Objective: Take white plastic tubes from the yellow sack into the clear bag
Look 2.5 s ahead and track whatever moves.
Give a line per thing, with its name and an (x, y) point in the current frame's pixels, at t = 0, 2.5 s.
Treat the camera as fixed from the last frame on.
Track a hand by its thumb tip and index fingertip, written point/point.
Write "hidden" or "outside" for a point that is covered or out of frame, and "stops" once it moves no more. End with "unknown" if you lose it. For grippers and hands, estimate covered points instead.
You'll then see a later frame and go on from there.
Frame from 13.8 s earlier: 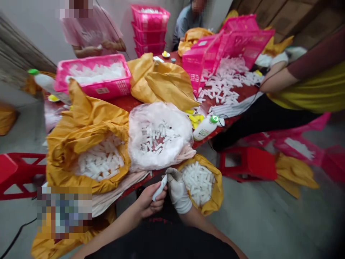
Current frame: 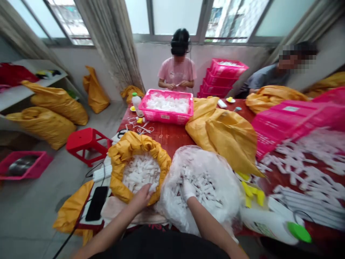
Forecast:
left hand: (151, 190)/(152, 185) (142, 191)/(146, 183)
right hand: (183, 182)/(184, 181) (174, 192)/(176, 188)

